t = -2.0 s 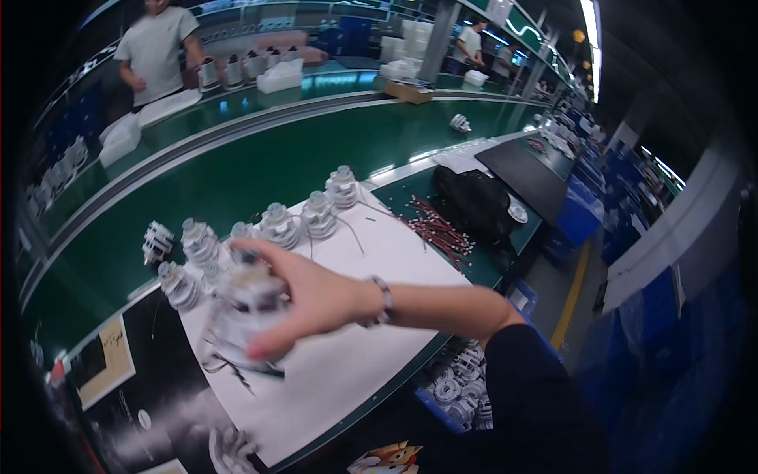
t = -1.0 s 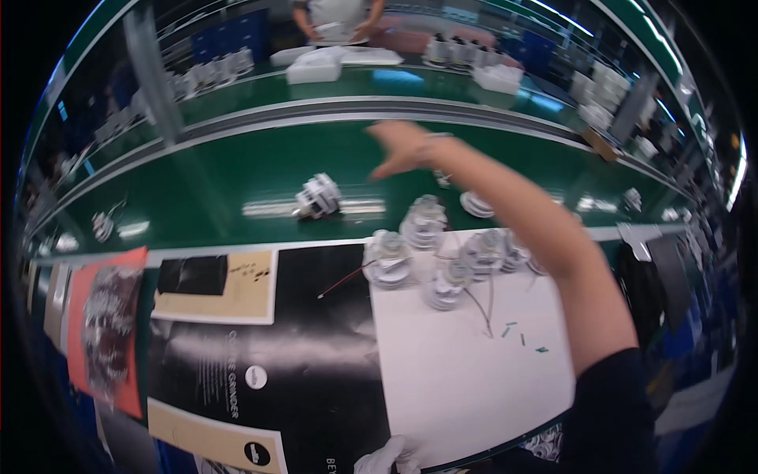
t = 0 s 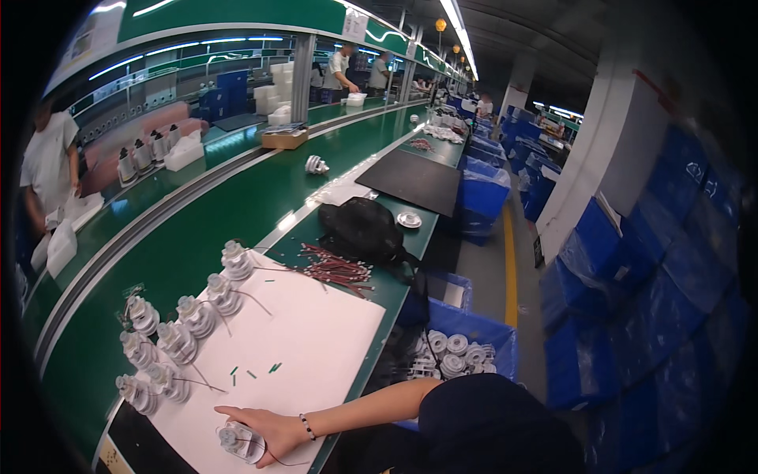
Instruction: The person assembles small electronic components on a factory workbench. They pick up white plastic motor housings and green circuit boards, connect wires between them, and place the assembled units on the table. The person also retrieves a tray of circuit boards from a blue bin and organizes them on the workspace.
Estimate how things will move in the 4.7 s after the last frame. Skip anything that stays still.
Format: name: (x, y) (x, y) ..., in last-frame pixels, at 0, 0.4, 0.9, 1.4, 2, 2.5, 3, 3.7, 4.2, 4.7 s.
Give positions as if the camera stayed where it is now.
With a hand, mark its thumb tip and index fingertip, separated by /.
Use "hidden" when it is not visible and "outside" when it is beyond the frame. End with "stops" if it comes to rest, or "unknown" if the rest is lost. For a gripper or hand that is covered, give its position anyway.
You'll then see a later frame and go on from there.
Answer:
red and black connector wire: hidden hidden hidden hidden hidden (265, 374) (272, 427) (280, 439) (281, 442) (269, 436)
left hand: outside outside outside outside (251, 429)/(230, 421) (196, 431)/(189, 443) (224, 437)/(221, 418) (223, 437)/(220, 418) (227, 438)/(222, 419) (230, 437)/(210, 422)
right hand: (264, 464)/(215, 402) (296, 311)/(295, 290) (342, 268)/(342, 268) (331, 259)/(330, 259) (273, 415)/(273, 412) (251, 382)/(243, 378) (259, 432)/(257, 429) (248, 437)/(254, 441) (247, 436)/(250, 440) (276, 385)/(270, 379)

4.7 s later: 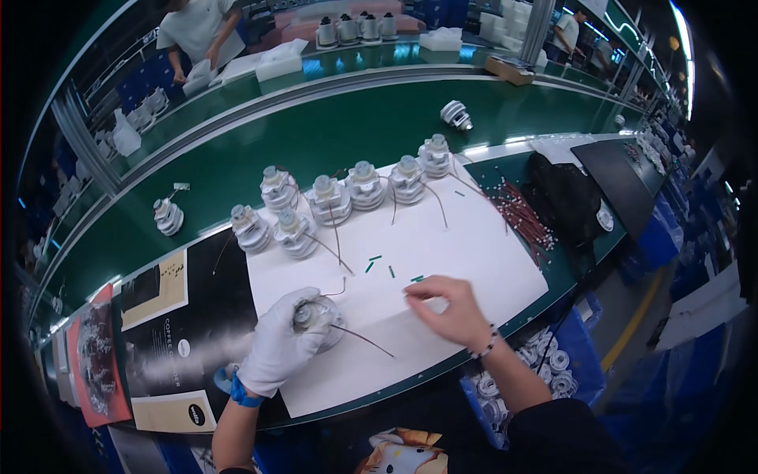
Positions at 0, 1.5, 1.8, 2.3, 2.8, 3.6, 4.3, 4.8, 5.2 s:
white plastic motor housing: (317, 322) (280, 269) stops
white plastic motor housing: (456, 115) (456, 115) (456, 115) (423, 133) (421, 164) (407, 313) (407, 313) (391, 305) (388, 301)
red and black connector wire: (365, 339) (324, 262) stops
red and black connector wire: hidden hidden hidden hidden hidden hidden (473, 286) (446, 285) (418, 345)
left hand: (325, 318)/(315, 293) (255, 307)/(243, 282) (257, 309)/(248, 285) (255, 316)/(245, 288) (245, 316)/(232, 287) (251, 359)/(236, 326) (359, 334)/(372, 301) (389, 302)/(386, 283) (378, 302)/(383, 275)
right hand: (412, 296)/(409, 287) (256, 161)/(280, 179) (249, 191)/(278, 208) (381, 129)/(413, 114) (375, 223)/(345, 194) (505, 212)/(511, 207) (488, 291)/(485, 289) (449, 291)/(449, 286) (399, 321)/(397, 325)

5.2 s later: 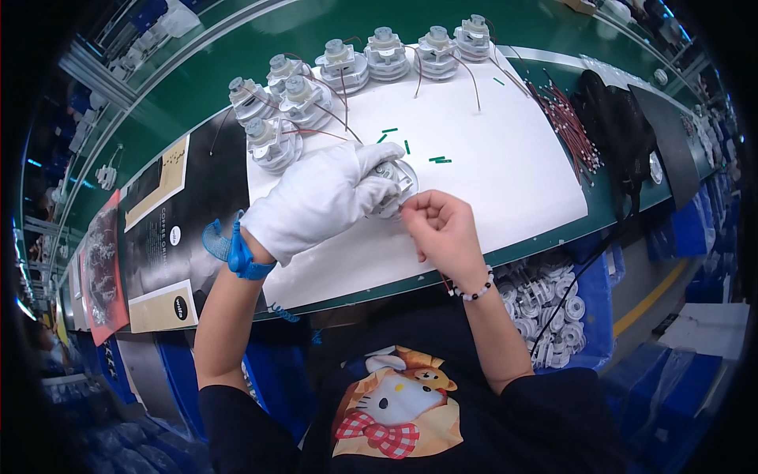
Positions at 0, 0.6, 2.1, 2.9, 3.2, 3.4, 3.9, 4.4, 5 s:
left hand: (378, 185)/(390, 153) (376, 182)/(392, 150) (274, 156)/(238, 137) (247, 414)/(249, 412) (250, 414)/(251, 412) (250, 413)/(250, 411) (249, 412)/(248, 410) (247, 411)/(245, 410) (255, 406)/(258, 407)
right hand: (405, 213)/(402, 218) (405, 202)/(400, 208) (394, 293)/(387, 259) (244, 290)/(245, 279) (250, 288)/(250, 275) (251, 284)/(252, 271) (235, 278)/(232, 271) (233, 278)/(238, 272) (244, 265)/(242, 260)

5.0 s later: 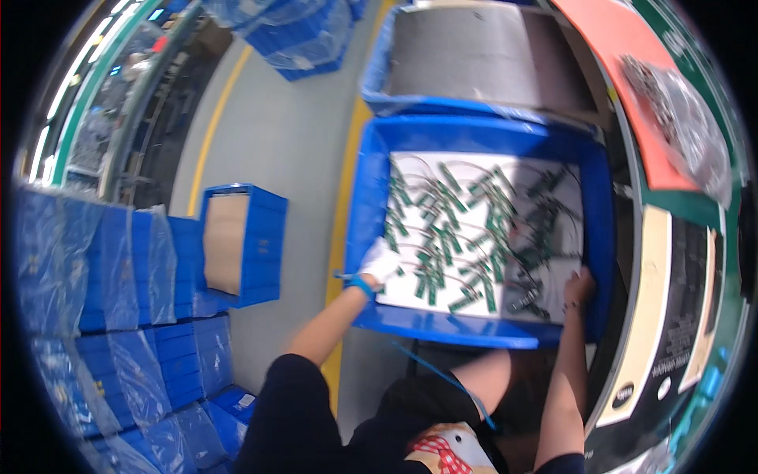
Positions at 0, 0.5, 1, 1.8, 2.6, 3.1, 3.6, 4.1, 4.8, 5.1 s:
white sheet of green circuit boards: (480, 237) (516, 253) (525, 250) (527, 258) (527, 265) (551, 288) (565, 317) (592, 351) (612, 418) (595, 465)
left hand: (401, 252)/(397, 245) (433, 253)/(422, 249) (428, 245)/(411, 239) (445, 252)/(440, 259) (446, 251)/(445, 254) (460, 275)/(462, 278) (496, 292)/(488, 295) (495, 329)/(484, 319) (502, 381)/(506, 327) (520, 356)/(540, 304)
right hand: (573, 274)/(578, 271) (603, 299)/(608, 298) (601, 300)/(608, 298) (601, 296)/(606, 292) (602, 301)/(607, 292) (611, 328)/(613, 328) (632, 339)/(633, 327) (655, 365)/(655, 353) (667, 420)/(670, 406) outside/(647, 468)

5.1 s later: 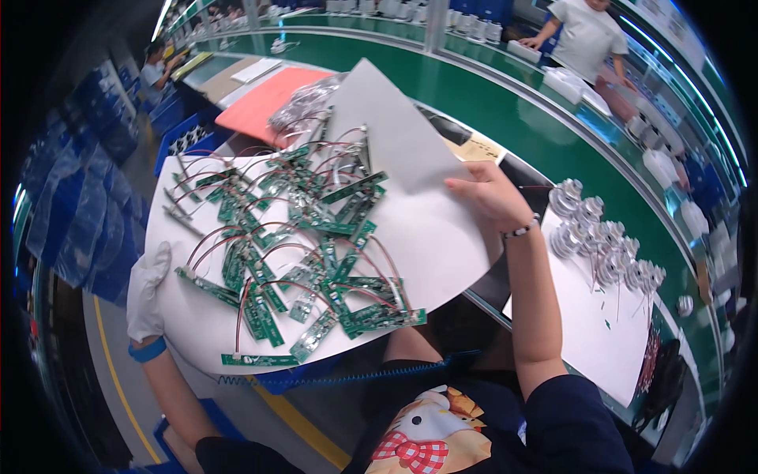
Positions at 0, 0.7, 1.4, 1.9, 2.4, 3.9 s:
white sheet of green circuit boards: (314, 237) (339, 223) (349, 227) (372, 212) (366, 225) (354, 232)
white paper work mat: (592, 314) (592, 314) (592, 314) (548, 302) (544, 296) (585, 286)
left hand: (160, 252)/(171, 246) (258, 174)/(260, 174) (254, 189)/(243, 194) (345, 214)/(340, 192) (421, 341)/(428, 318) (448, 337)/(431, 325)
right hand: (440, 184)/(431, 180) (457, 265)/(454, 258) (440, 286)/(469, 254) (452, 304)/(459, 296) (456, 295)/(470, 296) (540, 221)/(533, 248)

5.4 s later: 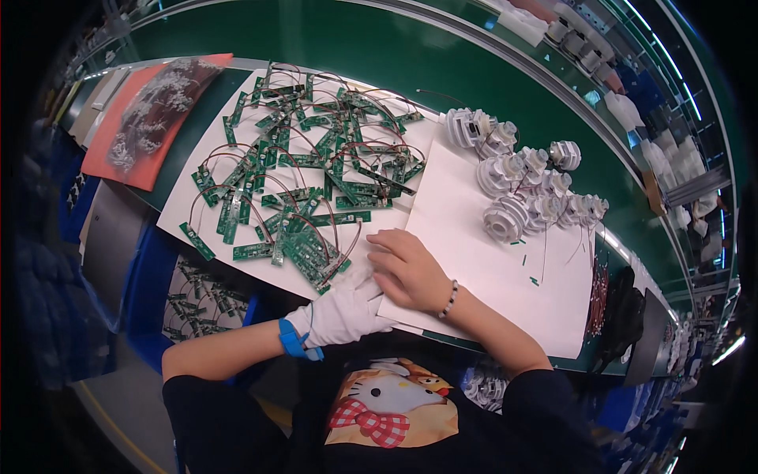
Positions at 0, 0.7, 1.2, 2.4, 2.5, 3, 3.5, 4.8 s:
white plastic motor housing: (564, 155) (564, 155) (564, 155) (505, 111) (512, 102) (469, 314) (442, 264) (456, 286)
white sheet of green circuit boards: (302, 184) (314, 167) stops
left hand: (384, 326)/(399, 307) (378, 325)/(375, 305) (407, 328)/(408, 286) (425, 322)/(429, 288) (427, 331)/(427, 293) (457, 348)/(465, 276) (466, 296)/(454, 238) (469, 308)/(461, 260)
right hand: (381, 281)/(374, 256) (382, 329)/(380, 290) (456, 371)/(458, 361) (521, 128)/(514, 103) (524, 120)/(521, 95) (453, 345)/(483, 275) (462, 299)/(483, 247) (618, 277)/(617, 281)

